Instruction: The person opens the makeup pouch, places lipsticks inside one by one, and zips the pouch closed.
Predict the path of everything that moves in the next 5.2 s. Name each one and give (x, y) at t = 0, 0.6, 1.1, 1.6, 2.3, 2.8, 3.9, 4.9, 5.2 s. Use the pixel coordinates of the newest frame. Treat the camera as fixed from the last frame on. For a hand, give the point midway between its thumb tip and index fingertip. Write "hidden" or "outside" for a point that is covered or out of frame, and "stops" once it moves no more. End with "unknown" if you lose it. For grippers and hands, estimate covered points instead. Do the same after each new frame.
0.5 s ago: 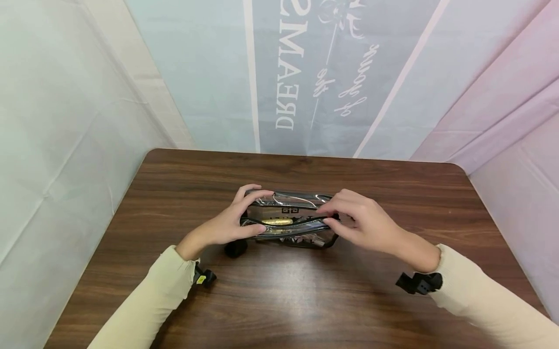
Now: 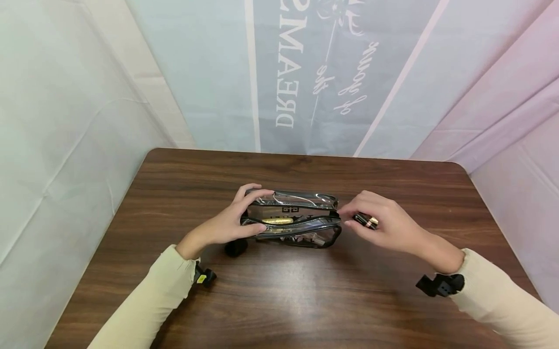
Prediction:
black lipstick with pink band: (365, 223) (365, 223) (365, 223) (365, 223) (365, 223) (365, 223) (351, 235) (337, 253) (331, 254)
right hand: (346, 220) (366, 221) (378, 221) (391, 223) (394, 228) (390, 231) (386, 230) (392, 224) (393, 222)

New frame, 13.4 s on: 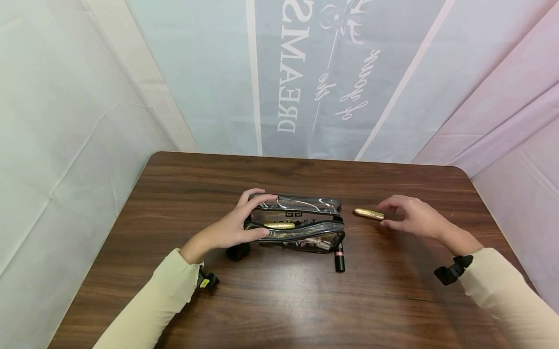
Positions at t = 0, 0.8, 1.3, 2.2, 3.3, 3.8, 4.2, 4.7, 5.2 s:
gold bullet-shaped lipstick: (369, 213) (368, 214) (365, 214) (370, 209) (375, 200) (376, 203) (366, 204) (341, 205) (316, 212)
right hand: (387, 218) (380, 218) (375, 217) (377, 213) (384, 205) (385, 205) (374, 209) (349, 211) (324, 214)

